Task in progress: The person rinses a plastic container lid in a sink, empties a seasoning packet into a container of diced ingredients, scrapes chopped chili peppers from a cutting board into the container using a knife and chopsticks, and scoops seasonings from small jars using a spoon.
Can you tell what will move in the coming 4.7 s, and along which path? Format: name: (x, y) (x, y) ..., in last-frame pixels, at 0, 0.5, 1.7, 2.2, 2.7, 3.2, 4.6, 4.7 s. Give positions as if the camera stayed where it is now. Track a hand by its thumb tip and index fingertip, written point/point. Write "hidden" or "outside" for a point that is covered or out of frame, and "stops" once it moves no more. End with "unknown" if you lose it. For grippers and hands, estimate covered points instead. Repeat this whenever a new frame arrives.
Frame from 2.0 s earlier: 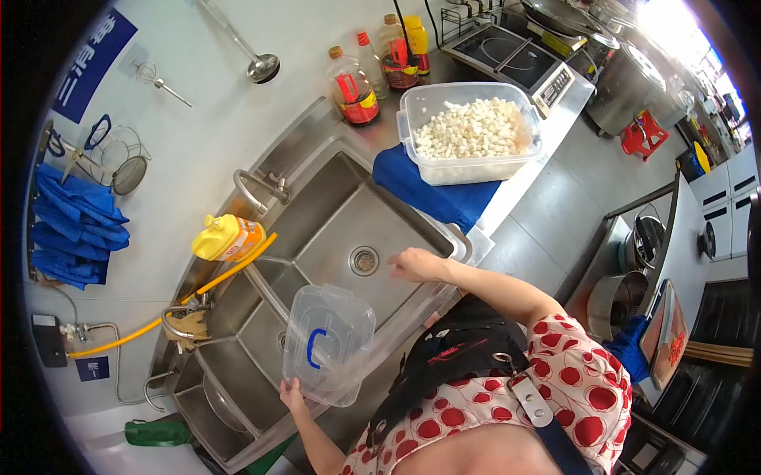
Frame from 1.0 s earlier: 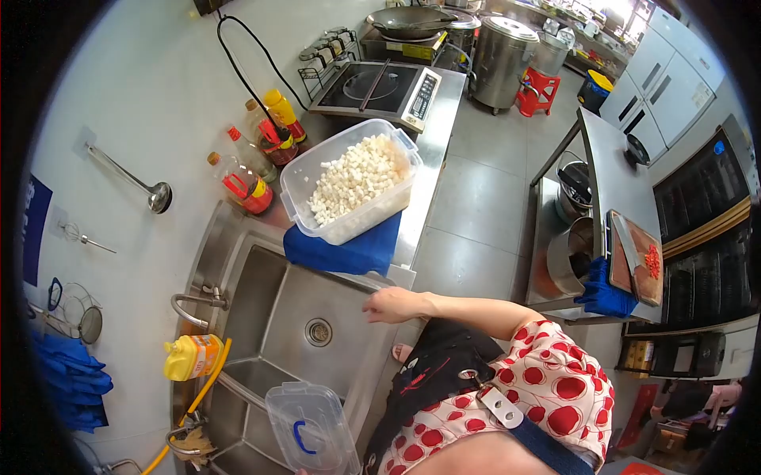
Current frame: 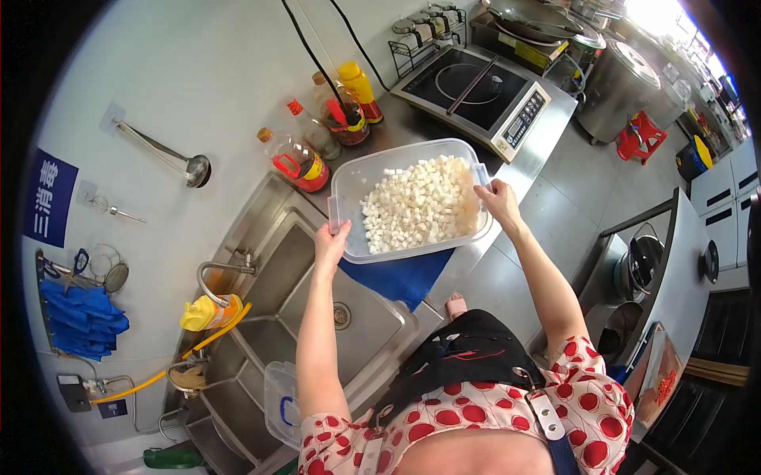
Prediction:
clear plastic container of diced white vegetables: (410, 199) (418, 203) (645, 281) (657, 317) (668, 300) stops
white seasoning packet with blue edge: hidden hidden hidden hidden outside outside (470, 101) (511, 112)
left hand: (346, 222)/(343, 223) (343, 239)/(342, 240) (638, 256)/(634, 257) (636, 286)/(640, 271) (411, 281)/(409, 283) (334, 238)/(335, 237) (476, 118)/(477, 110) (510, 130)/(512, 122)
right hand: (476, 188)/(487, 195) (488, 189)/(497, 202) (683, 321)/(676, 328) (702, 333)/(703, 338) (533, 275)/(531, 264) outside (496, 92)/(491, 87) (530, 128)/(524, 113)

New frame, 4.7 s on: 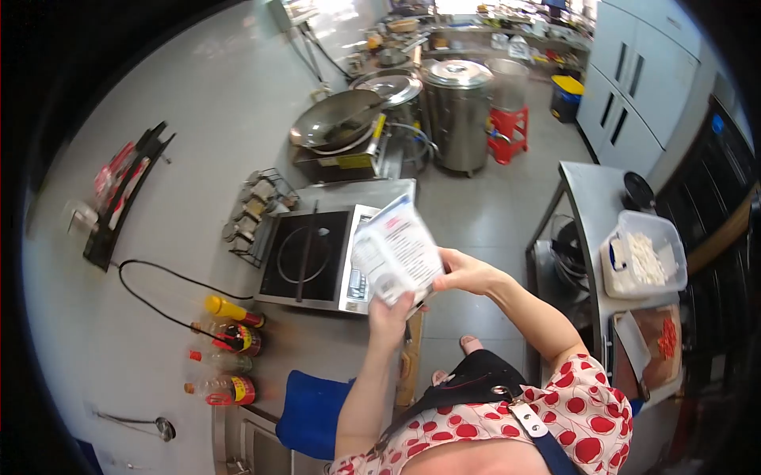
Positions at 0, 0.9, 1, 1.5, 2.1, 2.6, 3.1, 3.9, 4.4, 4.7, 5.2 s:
white seasoning packet with blue edge: (398, 254) (692, 239) (690, 240) (684, 223) (688, 215) (694, 225) (681, 219) (692, 226) (700, 230) (701, 230) (707, 227)
left hand: (409, 290)/(405, 274) (581, 259)/(573, 261) (564, 261)/(557, 265) (528, 272)/(524, 281) (531, 273)/(526, 281) unknown
right hand: (428, 279)/(411, 258) (676, 276)/(676, 267) (678, 279)/(678, 271) (678, 268)/(678, 261) (685, 263)/(685, 258) (690, 274)/(692, 269) (677, 251)/(679, 246) (684, 268)/(685, 264) (691, 264)/(693, 262) (691, 261)/(692, 259) (690, 248)/(691, 244)

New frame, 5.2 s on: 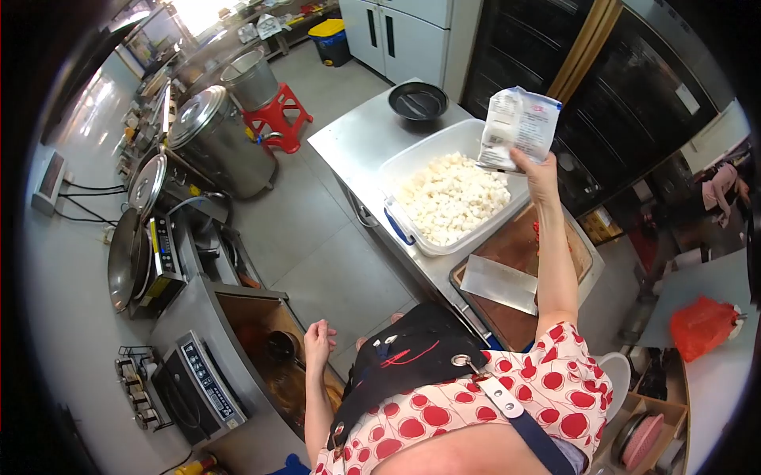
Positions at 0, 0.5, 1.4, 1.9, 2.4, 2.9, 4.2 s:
white seasoning packet with blue edge: (518, 129) (239, 218) hidden hidden hidden hidden hidden
pair of long dark chopsticks: (177, 398) (177, 398) (177, 398) (177, 398) (177, 398) (183, 398) (149, 362)
left hand: (323, 319)/(329, 324) (245, 288)/(228, 265) outside outside outside outside unknown
right hand: (513, 152)/(514, 142) (250, 246)/(243, 231) (99, 448)/(101, 446) unknown

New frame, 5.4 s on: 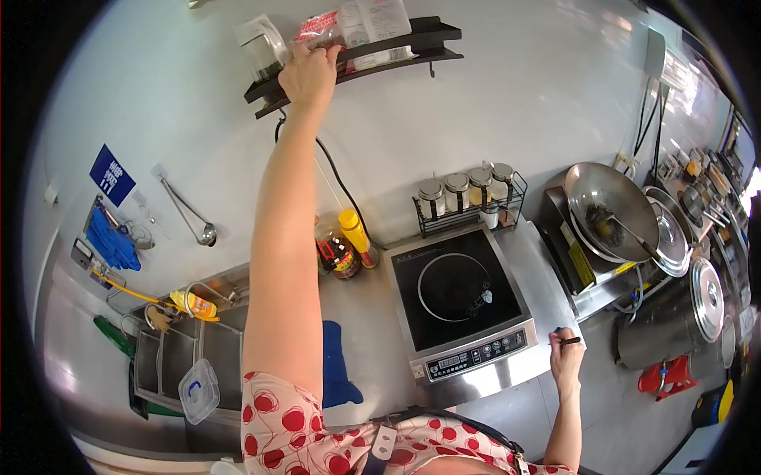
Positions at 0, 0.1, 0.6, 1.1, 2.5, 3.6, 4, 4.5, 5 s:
pair of long dark chopsticks: (567, 341) (578, 348) outside hidden outside hidden hidden hidden hidden
left hand: (337, 49)/(321, 57) (338, 49)/(319, 56) (428, 408)/(445, 401) outside outside stops
right hand: (555, 337)/(557, 337) (565, 339)/(567, 341) outside unknown

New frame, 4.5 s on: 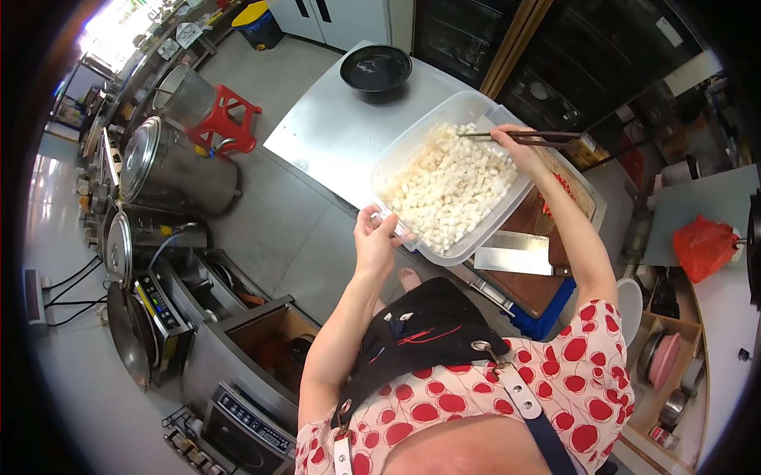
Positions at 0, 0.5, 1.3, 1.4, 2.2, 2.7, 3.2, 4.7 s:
pair of long dark chopsticks: (518, 137) (528, 215) (531, 132) (536, 130) (497, 198) (568, 210) (569, 278) (529, 219)
cleaver with wooden handle: (518, 255) (518, 255) (518, 255) (518, 255) (518, 255) (518, 255) (518, 255) (593, 203)
left hand: (393, 213)/(385, 206) (393, 215)/(384, 207) (395, 215)/(385, 208) (394, 215)/(385, 208) (393, 218)/(383, 210) (388, 224)/(393, 221) (516, 283)/(524, 273) (534, 225)/(525, 209)
right hand: (494, 133)/(492, 135) (489, 221)/(486, 219) (508, 127)/(505, 128) (516, 133)/(516, 136) (464, 216)/(465, 222) (553, 193)/(542, 193) (564, 265)/(555, 266) (607, 235)/(602, 235)

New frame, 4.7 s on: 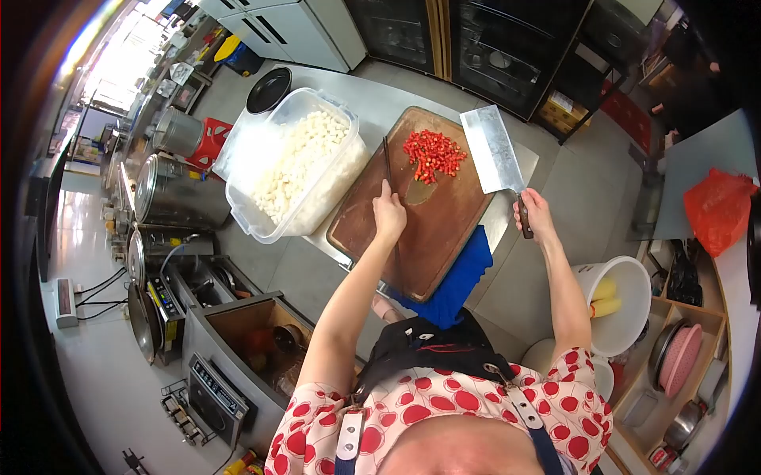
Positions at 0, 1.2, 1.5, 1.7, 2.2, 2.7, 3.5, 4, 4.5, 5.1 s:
pair of long dark chopsticks: (389, 190) (407, 210) (396, 220) (391, 220) (386, 228) (371, 229) (379, 227) (375, 219) (402, 229) (404, 227)
cleaver with wooden handle: (495, 154) (460, 179) (460, 178) (456, 166) (319, 137) (367, 126) (441, 165) (470, 183) (433, 197) (428, 199)
chopped red chili peppers: (433, 156) (437, 166) (439, 164) (439, 151) (313, 139) (297, 160) stops
left hand: (395, 195)/(385, 179) (412, 207)/(400, 186) (400, 214)/(391, 197) (397, 219)/(389, 202) (393, 226)/(385, 208) (377, 234)/(370, 217) (388, 231)/(377, 220) (378, 214)/(372, 203) (406, 227)/(395, 214) (406, 234)/(394, 215)
right hand: (523, 192)/(517, 194) (490, 213)/(485, 220) (496, 213)/(491, 221) (501, 204)/(495, 214) (324, 144)/(333, 156) (425, 147)/(427, 154) (487, 194)/(484, 180) (498, 227)/(495, 225) (447, 243)/(445, 243) (441, 245)/(438, 246)

